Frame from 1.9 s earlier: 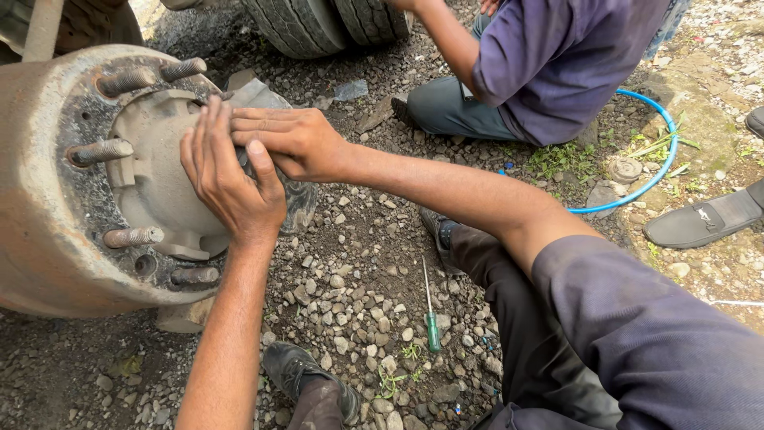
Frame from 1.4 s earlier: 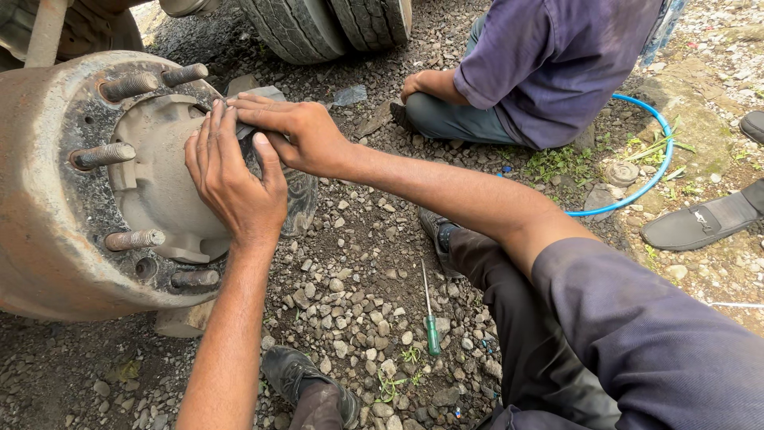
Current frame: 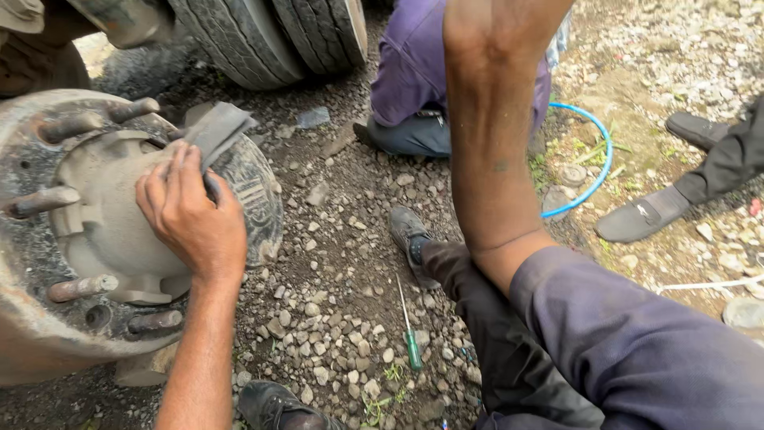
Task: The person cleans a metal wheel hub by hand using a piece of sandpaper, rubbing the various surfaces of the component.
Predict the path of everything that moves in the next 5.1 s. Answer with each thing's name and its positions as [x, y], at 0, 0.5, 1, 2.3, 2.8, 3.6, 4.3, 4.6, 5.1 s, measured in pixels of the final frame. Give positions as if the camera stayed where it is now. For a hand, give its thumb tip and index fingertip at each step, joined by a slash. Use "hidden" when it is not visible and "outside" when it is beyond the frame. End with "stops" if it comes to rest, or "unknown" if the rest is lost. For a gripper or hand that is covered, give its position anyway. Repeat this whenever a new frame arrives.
folded grey sandpaper: [215, 133] [209, 134] [209, 136] [204, 138] [206, 130] [195, 132] [195, 147] [202, 147] [217, 146]

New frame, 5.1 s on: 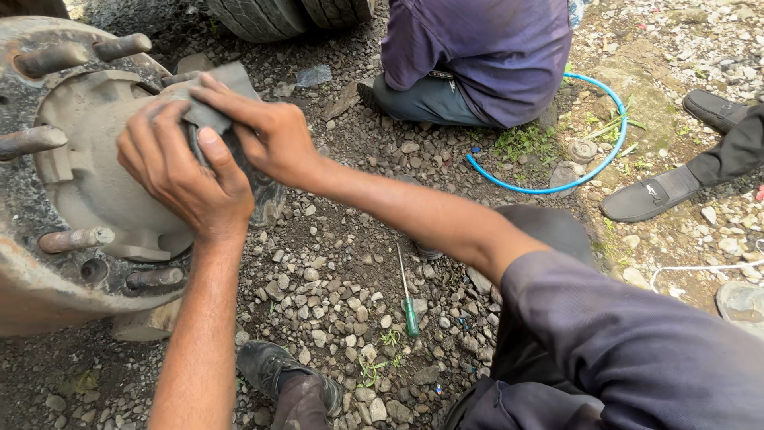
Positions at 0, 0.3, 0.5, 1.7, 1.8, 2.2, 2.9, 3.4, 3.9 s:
folded grey sandpaper: [222, 96] [264, 195] [258, 141] [262, 175] [262, 201] [261, 194] [260, 202] [264, 187] [252, 202]
left hand: [206, 135]/[194, 118] [209, 135]/[206, 125] [211, 134]/[204, 119] [209, 138]/[205, 121] [209, 139]/[205, 121] [207, 137]/[207, 119] [203, 134]/[204, 115] [115, 141]/[163, 139] [136, 138]/[169, 154]
right hand: [237, 126]/[203, 91] [275, 206]/[247, 180] [262, 163]/[236, 139] [264, 192]/[237, 169] [266, 186]/[241, 159] [261, 188]/[235, 166] [267, 194]/[239, 171] [268, 184]/[237, 157] [271, 194]/[235, 179]

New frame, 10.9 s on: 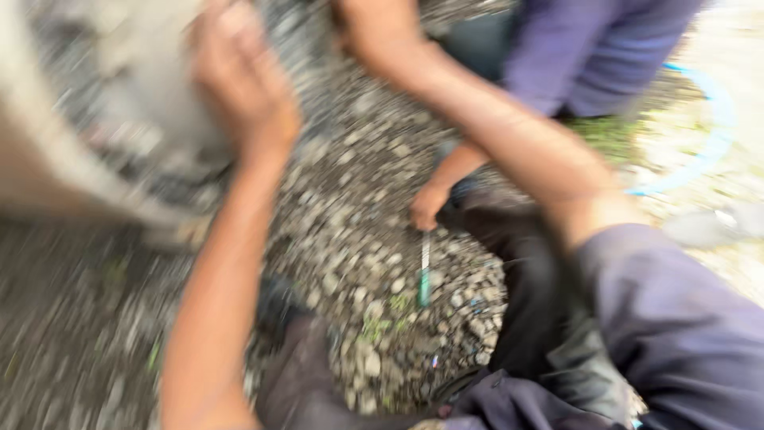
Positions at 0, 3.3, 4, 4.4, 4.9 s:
folded grey sandpaper: hidden [275, 121] [273, 118] [282, 111] [292, 102]
right hand: [345, 32]/[329, 7] [301, 134]/[276, 105] [299, 137]/[269, 108] [293, 152]/[283, 119] [309, 157]/[312, 115]

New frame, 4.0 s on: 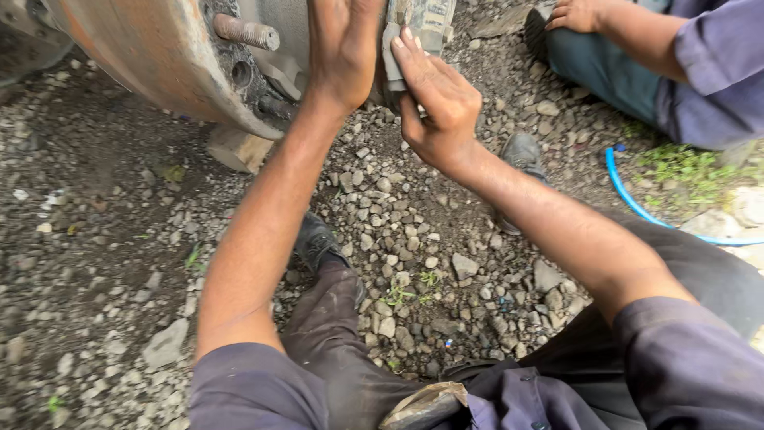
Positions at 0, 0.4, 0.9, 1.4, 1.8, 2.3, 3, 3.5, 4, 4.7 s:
folded grey sandpaper: [398, 57] [405, 53] [414, 47] [409, 55] [405, 58] [405, 61] [421, 40] [419, 43] [419, 46] [430, 66]
left hand: outside [412, 86]/[423, 46] [404, 94]/[417, 60] [406, 95]/[420, 69] [404, 104]/[416, 72] [404, 104]/[414, 78] [420, 74]/[429, 48] [416, 74]/[424, 47] [415, 75]/[424, 54] [426, 92]/[434, 74]
right hand: [414, 84]/[400, 44] [398, 99]/[401, 63] [409, 109]/[428, 66] [423, 97]/[429, 70] [421, 104]/[429, 72] [413, 97]/[424, 63] [443, 65]/[441, 36] [437, 66]/[436, 36] [440, 69]/[437, 42] [441, 84]/[439, 68]

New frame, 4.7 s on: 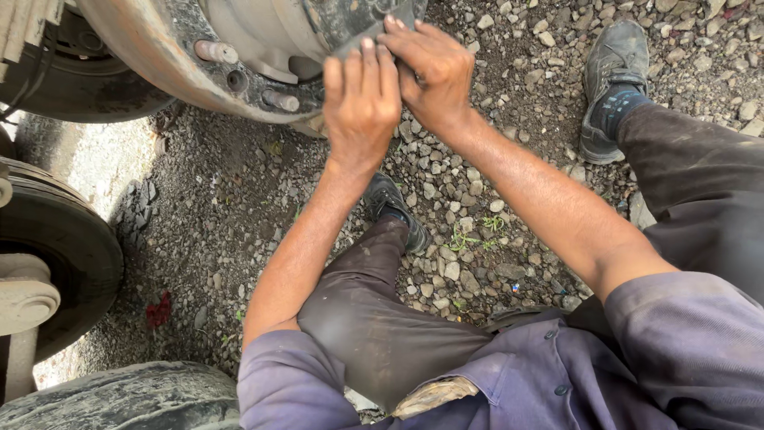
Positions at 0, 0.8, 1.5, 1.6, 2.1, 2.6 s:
folded grey sandpaper: [372, 36] [417, 13] [404, 29] [414, 24] [411, 33] [418, 21]
left hand: [380, 65]/[375, 45] [396, 64]/[402, 30] [346, 62]/[348, 19] [344, 63]/[347, 19] [362, 58]/[345, 17] [366, 60]/[347, 18]
right hand: [397, 47]/[384, 33] [430, 35]/[416, 10] [428, 47]/[410, 25] [432, 35]/[416, 14] [421, 47]/[413, 30] [432, 37]/[421, 11]

